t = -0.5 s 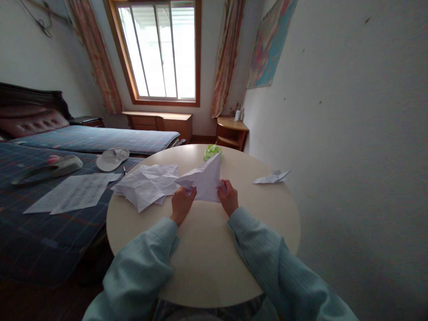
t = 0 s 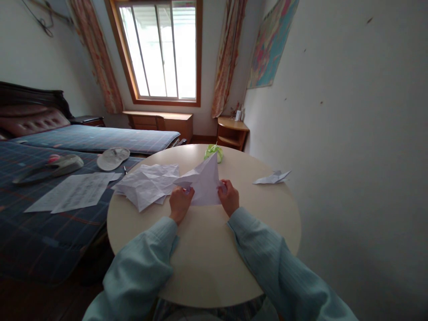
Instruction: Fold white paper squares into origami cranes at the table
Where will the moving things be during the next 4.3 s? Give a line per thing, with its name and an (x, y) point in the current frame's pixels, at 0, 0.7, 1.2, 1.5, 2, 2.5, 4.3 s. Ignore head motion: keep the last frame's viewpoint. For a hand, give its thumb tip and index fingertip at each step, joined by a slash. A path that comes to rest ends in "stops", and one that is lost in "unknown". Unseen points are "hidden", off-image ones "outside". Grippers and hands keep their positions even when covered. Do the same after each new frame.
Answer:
creased white paper square: (203, 184) (206, 181) (208, 181) (209, 188) (212, 184) (215, 184) (216, 178)
left hand: (190, 188)/(187, 192) (193, 190)/(191, 191) (191, 187)/(189, 186) (198, 194)/(194, 189) (202, 197)/(201, 192) (198, 198)/(203, 192) (215, 215)/(218, 195)
right hand: (220, 188)/(220, 182) (222, 187)/(222, 182) (220, 191)/(220, 183) (220, 194)/(224, 182) (207, 194)/(208, 194) (206, 194)/(205, 195) (218, 190)/(218, 187)

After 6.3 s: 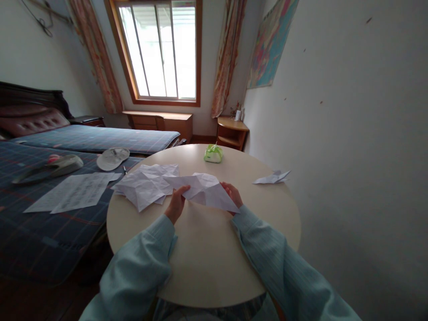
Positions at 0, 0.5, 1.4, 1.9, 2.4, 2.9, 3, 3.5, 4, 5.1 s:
creased white paper square: (206, 191) (207, 193) (213, 188) (214, 195) (212, 196) (213, 195) (213, 196) (210, 208) (218, 199) (214, 198)
left hand: (189, 186)/(188, 183) (191, 187)/(191, 184) (197, 187)/(196, 185) (195, 194)/(194, 183) (209, 207)/(210, 197) (212, 208)/(213, 198) (213, 203)/(212, 200) (209, 198)/(204, 188) (218, 213)/(219, 199) (199, 197)/(198, 183)
right hand: (222, 183)/(216, 183) (221, 182)/(214, 185) (228, 182)/(230, 181) (228, 190)/(232, 185) (217, 194)/(215, 185) (217, 191)/(219, 182) (218, 191)/(219, 182) (215, 199)/(215, 188) (222, 194)/(224, 184) unknown

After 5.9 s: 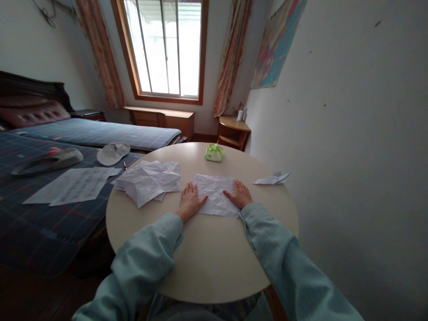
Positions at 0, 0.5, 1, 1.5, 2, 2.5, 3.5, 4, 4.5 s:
creased white paper square: (215, 195) (219, 196) (214, 191) (217, 190) (178, 162) (145, 176) (148, 179) stops
white paper origami crane: (272, 179) (272, 179) (272, 179) (272, 179) (272, 179) (272, 179) (219, 183) (213, 183) (209, 189)
right hand: (225, 191)/(234, 181) (228, 189)/(238, 176) (231, 184)/(234, 177) (236, 181)/(238, 180) (244, 180)/(242, 179) (245, 183)/(246, 177) (224, 193)/(227, 184) (221, 195)/(217, 188) (216, 192)/(214, 189)

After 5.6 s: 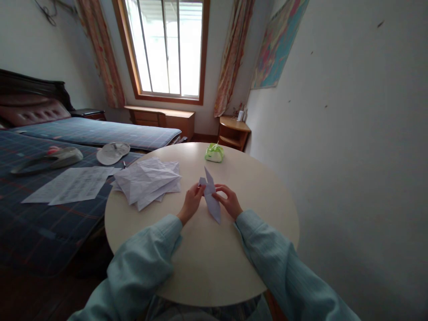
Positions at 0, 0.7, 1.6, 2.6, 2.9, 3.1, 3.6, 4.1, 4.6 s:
right hand: (213, 194)/(214, 193) (209, 190)/(205, 186) (211, 191)/(208, 187) (213, 189)/(213, 189) (214, 188)/(212, 192) (212, 190)/(213, 193) (214, 189)/(217, 189) (211, 192)/(214, 191) (215, 190)/(218, 187)

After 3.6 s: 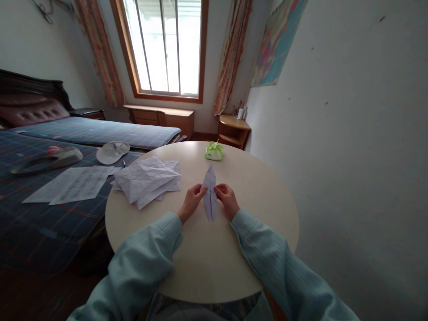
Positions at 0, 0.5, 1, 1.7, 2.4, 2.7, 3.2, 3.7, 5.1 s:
white paper origami crane: (210, 192) (209, 193) (208, 186) (207, 186) (212, 187) (213, 183) (210, 185) (210, 190) (210, 187)
left hand: (208, 189)/(208, 190) (209, 189)/(209, 191) (201, 184)/(201, 183) (202, 186)/(201, 177) (198, 183)/(200, 180) (211, 190)/(209, 183) (203, 185)/(206, 178) (206, 186)/(209, 182) (209, 192)/(211, 187)

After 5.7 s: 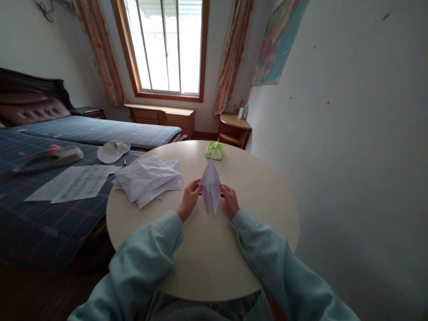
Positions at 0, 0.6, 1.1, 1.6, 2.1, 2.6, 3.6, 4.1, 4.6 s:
white paper origami crane: (211, 185) (208, 186) (206, 185) (203, 184) (207, 187) (203, 188) (202, 185) (203, 184) (204, 183)
left hand: (204, 186)/(205, 181) (199, 182)/(200, 180) (199, 187)/(202, 182) (197, 183)/(197, 181) (202, 185)/(200, 185) (192, 181)/(191, 182) stops
right hand: (220, 185)/(216, 190) (215, 187)/(214, 189) (219, 183)/(212, 188) (215, 186)/(217, 187) (213, 188)/(215, 185) (217, 185)/(218, 188) (220, 184)/(220, 183) (225, 182)/(226, 184) (227, 181)/(228, 183)

